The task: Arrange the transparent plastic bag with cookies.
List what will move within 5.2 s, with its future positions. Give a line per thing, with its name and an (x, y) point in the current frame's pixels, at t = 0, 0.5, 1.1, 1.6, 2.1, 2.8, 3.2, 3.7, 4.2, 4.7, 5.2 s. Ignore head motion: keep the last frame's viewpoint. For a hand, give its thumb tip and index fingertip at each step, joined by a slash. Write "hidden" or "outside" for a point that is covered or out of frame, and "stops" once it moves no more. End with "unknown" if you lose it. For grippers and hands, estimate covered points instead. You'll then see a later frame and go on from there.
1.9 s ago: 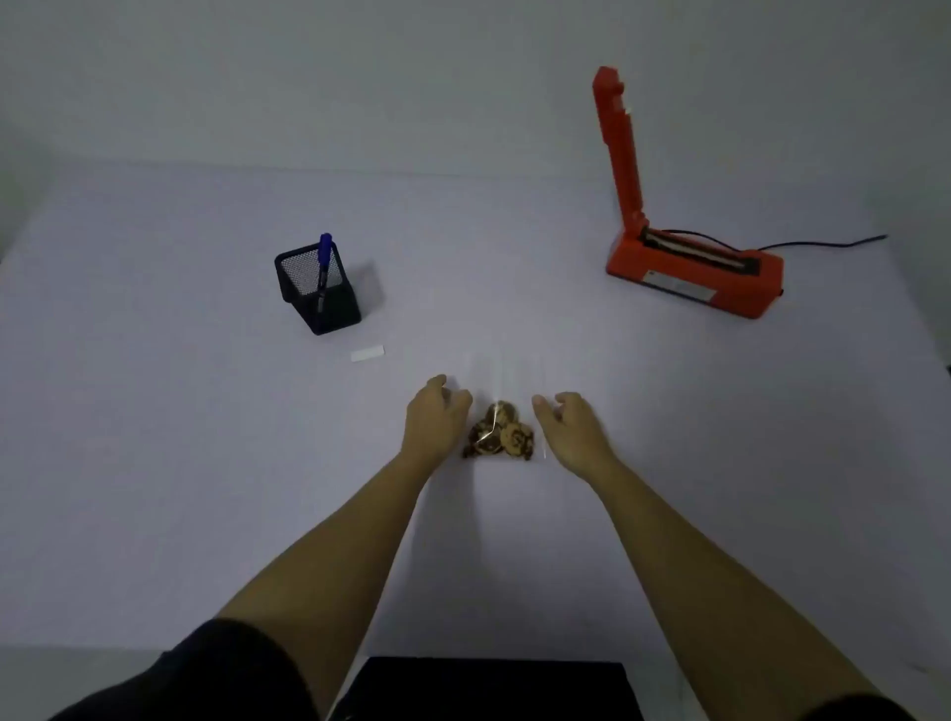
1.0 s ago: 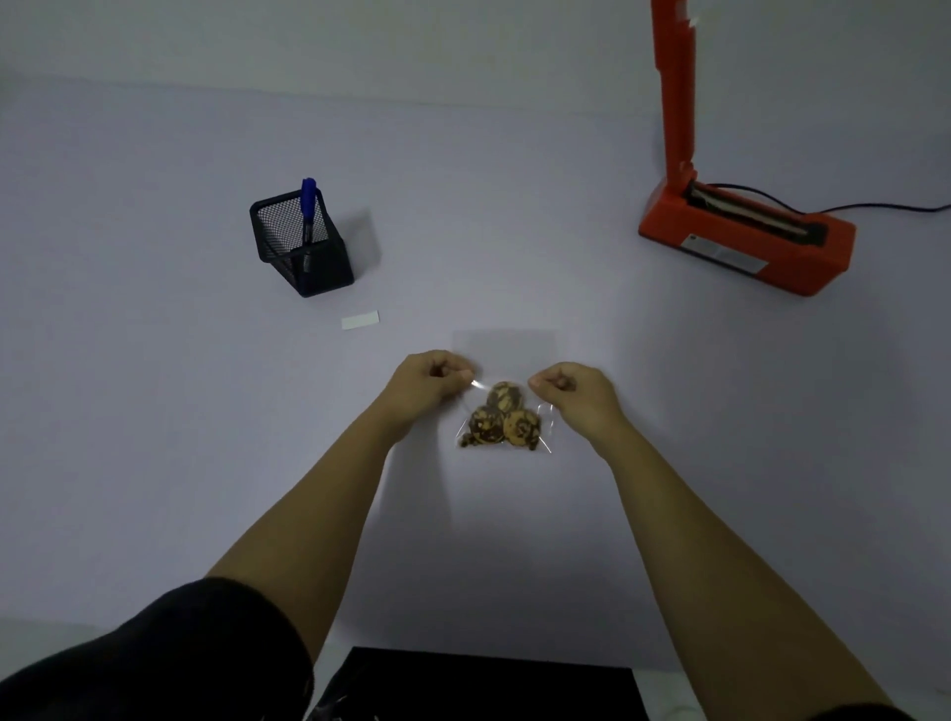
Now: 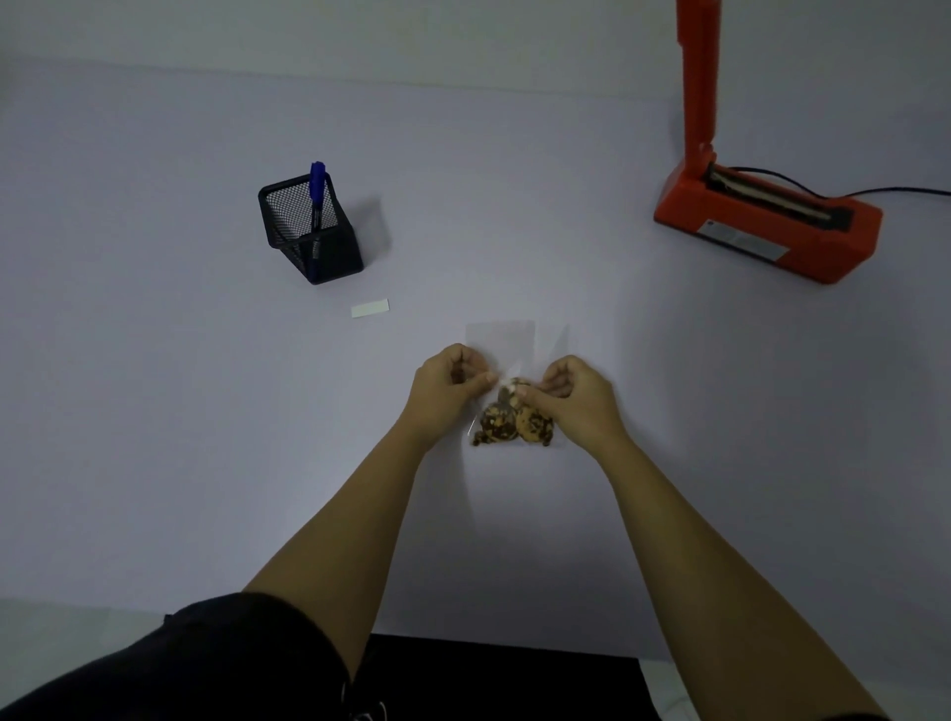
left hand: (493, 378)/(485, 374) (498, 398)/(487, 377) (487, 388)/(474, 364) (479, 378)/(476, 369) (481, 378)/(487, 369) (491, 376)/(485, 380) (483, 377)/(487, 374) (497, 369)/(491, 374) (484, 368)/(487, 382) (489, 368)/(481, 349) (485, 374)/(485, 359)
right hand: (517, 389)/(545, 382) (519, 397)/(547, 389) (540, 394)/(559, 377) (553, 395)/(542, 390) (550, 389)/(540, 380) (541, 382)/(545, 386) (541, 383)/(539, 379) (527, 376)/(535, 391) (545, 374)/(547, 383) (543, 375)/(549, 352) (543, 375)/(557, 336)

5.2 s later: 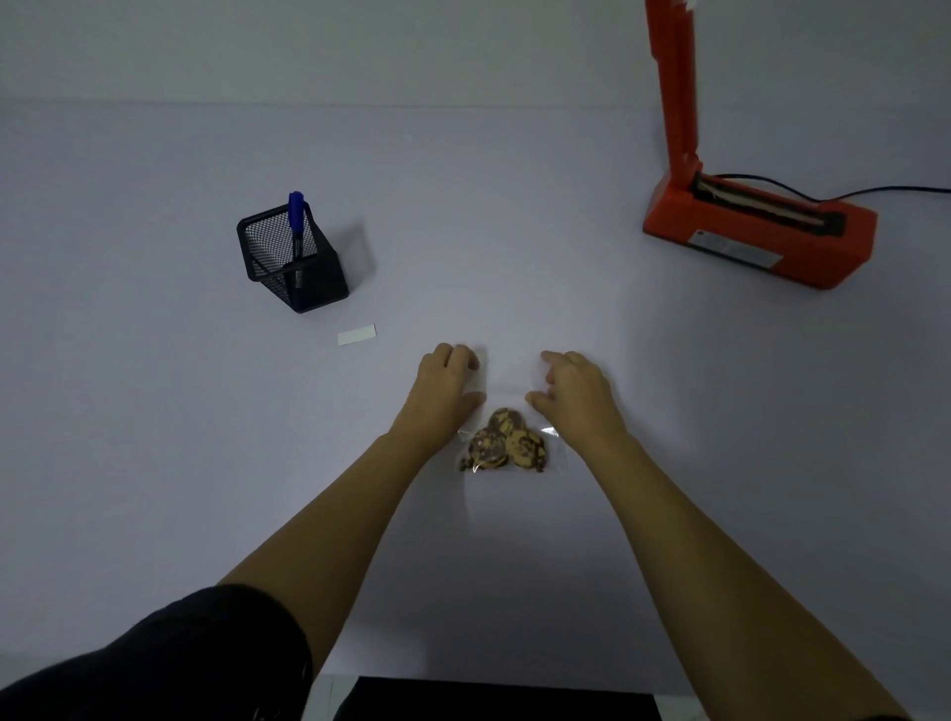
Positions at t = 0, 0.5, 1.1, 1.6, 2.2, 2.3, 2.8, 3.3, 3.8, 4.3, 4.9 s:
left hand: (473, 395)/(472, 380) (474, 391)/(484, 381) (471, 413)/(473, 377) (477, 402)/(482, 370) (468, 415)/(488, 399) (477, 416)/(489, 402) (487, 397)/(480, 405) (474, 395)/(478, 401) (477, 393)/(477, 389) (477, 399)/(473, 367) (475, 399)/(471, 360)
right hand: (532, 394)/(545, 353) (537, 390)/(523, 387) (537, 401)/(537, 373) (541, 399)/(525, 374) (535, 403)/(507, 397) (524, 405)/(510, 401) (514, 403)/(516, 410) (533, 398)/(538, 409) (518, 399)/(536, 407) (530, 394)/(528, 363) (545, 395)/(550, 358)

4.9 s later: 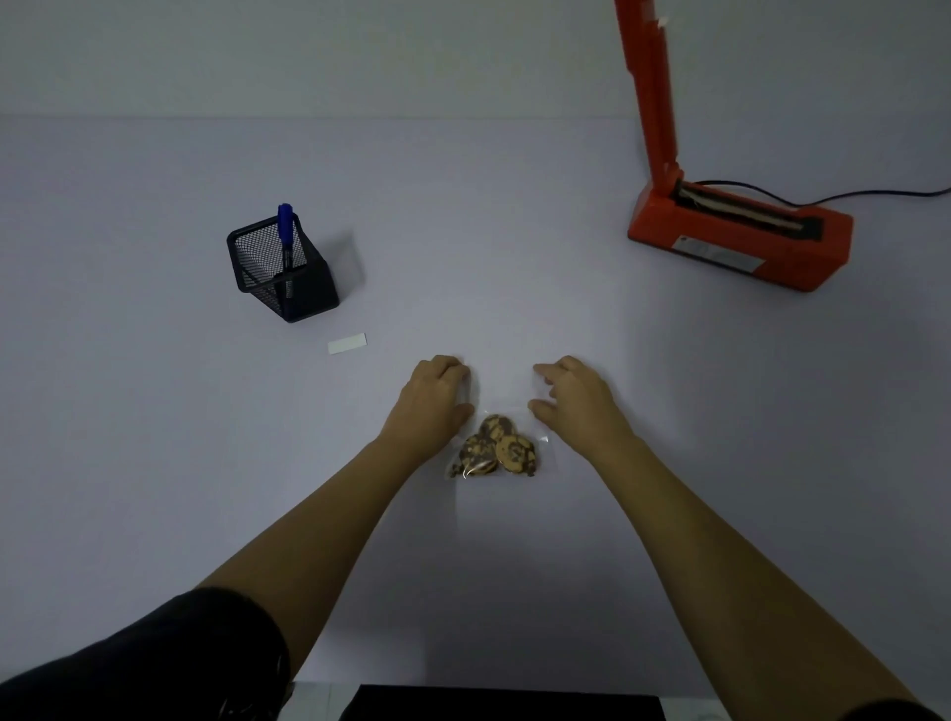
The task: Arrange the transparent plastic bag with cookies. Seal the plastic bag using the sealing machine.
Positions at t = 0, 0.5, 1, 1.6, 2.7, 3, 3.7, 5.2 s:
transparent plastic bag of cookies: (498, 430) (512, 453) (512, 453) (512, 453) (496, 432) (517, 432) (709, 388) (732, 366)
red heat sealing machine: (737, 233) (737, 233) (743, 232) (749, 314) stops
left hand: (465, 404)/(461, 367) (523, 319)/(511, 280) (672, 248)/(648, 208) (661, 330)/(655, 273) (477, 390)/(451, 390) (494, 398)/(493, 410) (695, 335)/(699, 352) (720, 316)/(727, 329)
right hand: (534, 400)/(538, 363) (637, 325)/(652, 304) (785, 289)/(823, 260) (798, 389)/(845, 346) (527, 392)/(534, 396) (554, 403)/(554, 401) (783, 368)/(772, 367) (810, 354)/(827, 366)

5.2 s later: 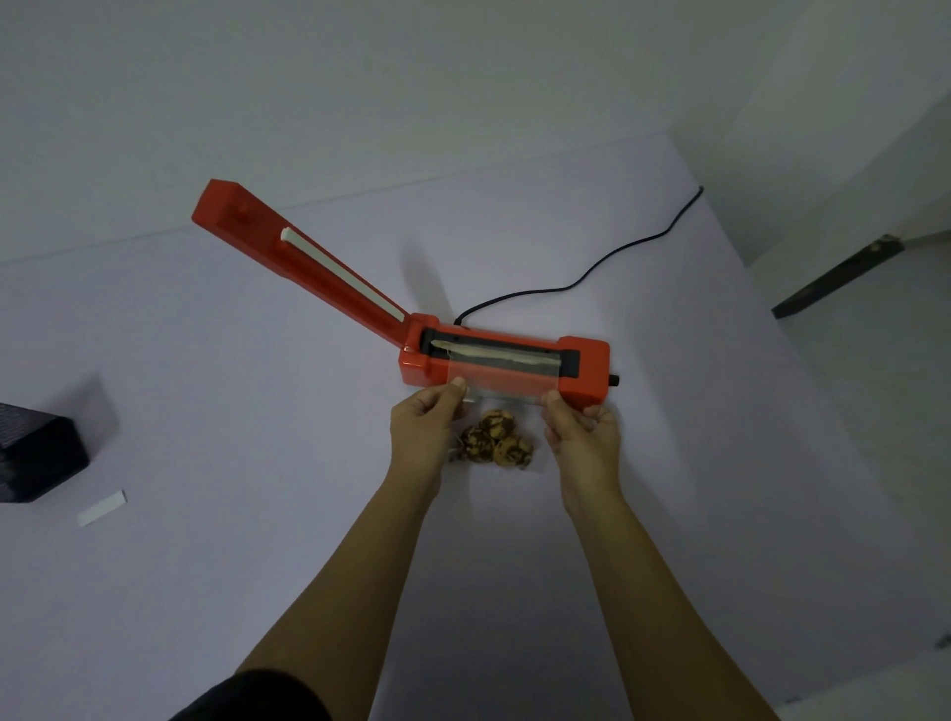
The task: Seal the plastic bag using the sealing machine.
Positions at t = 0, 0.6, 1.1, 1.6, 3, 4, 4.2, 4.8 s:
transparent plastic bag of cookies: (496, 419) (491, 420) (484, 422) (477, 422) (490, 424) stops
left hand: (458, 381)/(472, 389) (458, 375)/(469, 383) (454, 377)/(467, 391) (452, 376)/(460, 396) (468, 398)/(458, 406) (473, 412)/(468, 418) stops
right hand: (550, 396)/(572, 400) (585, 269)/(583, 275) unknown

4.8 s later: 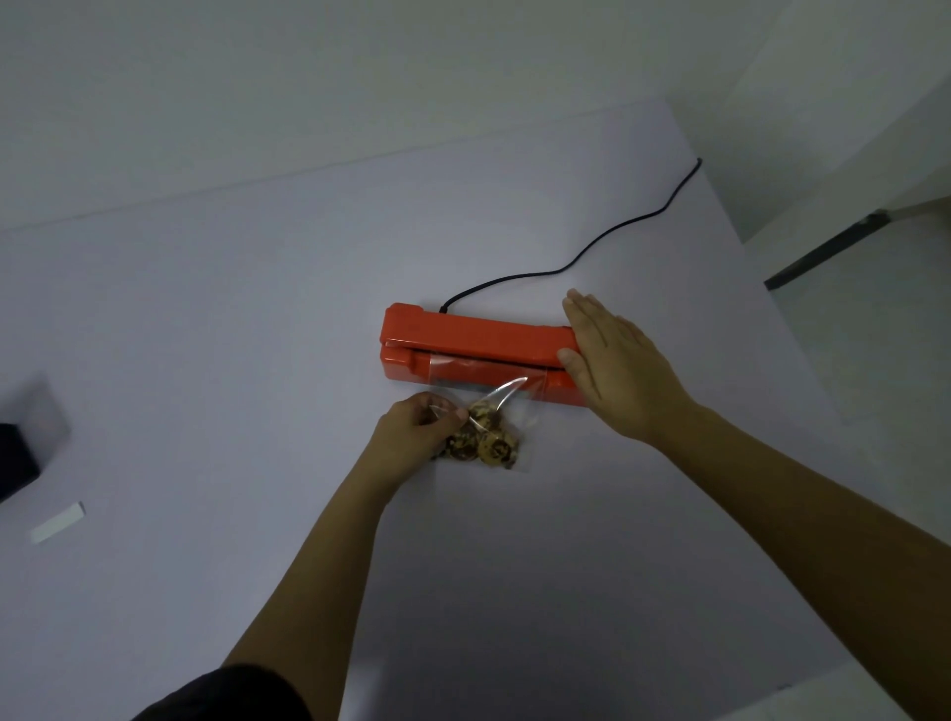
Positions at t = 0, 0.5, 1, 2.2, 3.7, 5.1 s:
transparent plastic bag of cookies: (484, 419) (481, 420) (482, 420) (473, 419) (483, 398) (482, 406)
left hand: (461, 406)/(458, 411) (460, 407)/(456, 413) (461, 409)/(458, 415) (446, 367)/(450, 389) (438, 367)/(442, 372) (423, 358)/(446, 398)
right hand: (565, 351)/(571, 298) (563, 350)/(569, 301) (560, 348)/(569, 296) (547, 416)/(568, 316) (540, 401)/(567, 316) (543, 401)/(569, 316)

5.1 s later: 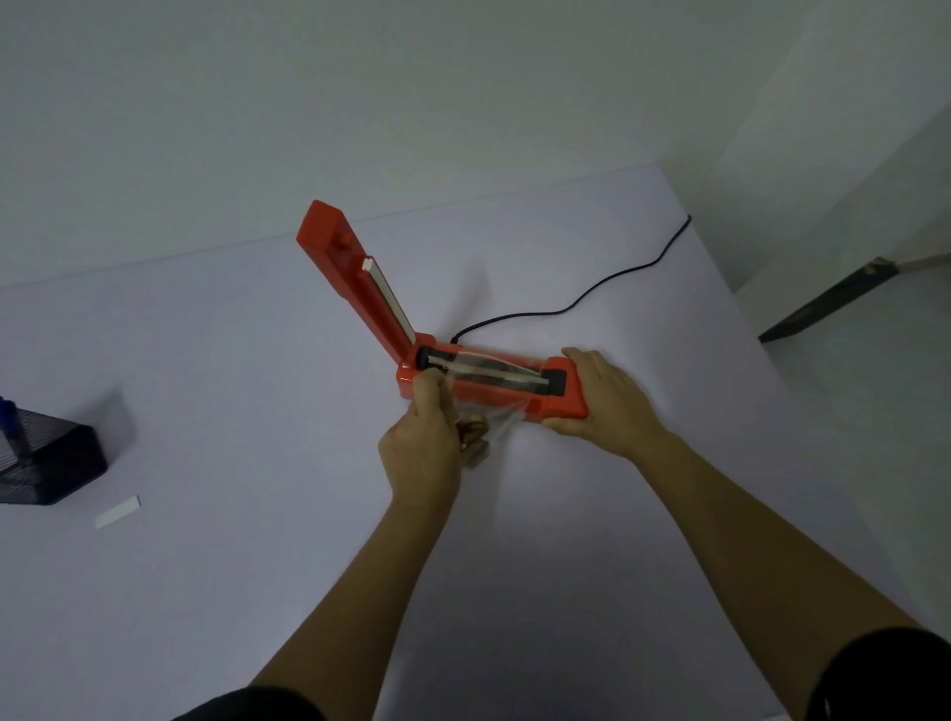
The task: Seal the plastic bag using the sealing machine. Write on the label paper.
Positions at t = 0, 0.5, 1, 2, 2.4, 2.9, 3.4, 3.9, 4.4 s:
transparent plastic bag of cookies: (478, 418) (353, 553) (325, 566) (245, 609) stops
blue marker pen: (15, 436) (15, 436) (15, 436) (7, 432) outside (40, 437) (186, 418) (141, 521) (159, 595)
left hand: (433, 378)/(451, 414) (278, 524)/(289, 536) (256, 529)/(262, 545) outside outside outside outside/(39, 617) outside (45, 575)/(65, 545)
right hand: (540, 424)/(566, 350) (434, 492)/(444, 470) (361, 539)/(372, 530) outside outside outside (155, 408)/(126, 443) (50, 544)/(62, 556) (73, 589)/(70, 617)

